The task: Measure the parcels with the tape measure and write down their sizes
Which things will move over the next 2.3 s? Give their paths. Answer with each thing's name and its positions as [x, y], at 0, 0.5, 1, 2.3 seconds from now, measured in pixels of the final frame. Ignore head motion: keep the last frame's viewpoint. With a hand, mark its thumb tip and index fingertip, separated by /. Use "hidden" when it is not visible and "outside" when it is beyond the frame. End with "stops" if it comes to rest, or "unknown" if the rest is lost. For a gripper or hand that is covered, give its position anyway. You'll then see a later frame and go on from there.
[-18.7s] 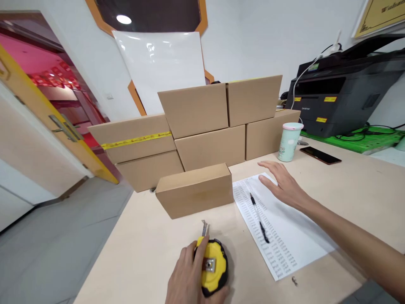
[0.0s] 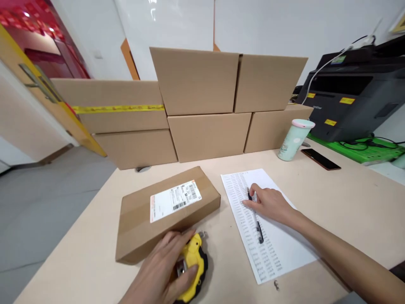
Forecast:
yellow and black tape measure: [190, 269] [185, 259] stops
black and clear pen: [255, 215] [286, 204] [290, 203] [292, 191]
left hand: [194, 263]/[196, 232] [229, 292]/[227, 243] outside/[293, 288] outside/[294, 287]
right hand: [246, 198]/[250, 198] [272, 195]/[273, 188] [260, 196]/[264, 197] [262, 200]/[271, 205]

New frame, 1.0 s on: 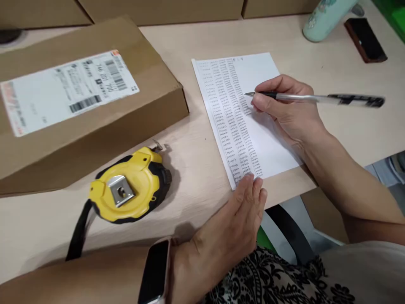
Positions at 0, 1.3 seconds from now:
black and clear pen: [315, 98] [325, 75]
right hand: [256, 91]/[262, 94] [255, 104]/[268, 109]

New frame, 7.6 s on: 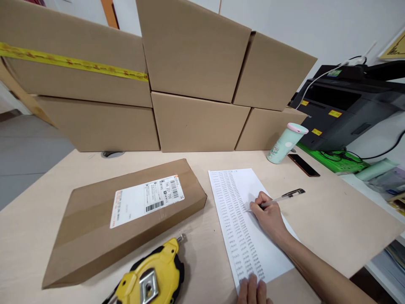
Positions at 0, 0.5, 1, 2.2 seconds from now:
black and clear pen: [278, 199] [261, 220] [233, 225] [233, 225]
right hand: [252, 202]/[261, 209] [254, 202]/[243, 199] [253, 198]/[249, 187] [122, 253]/[151, 231]

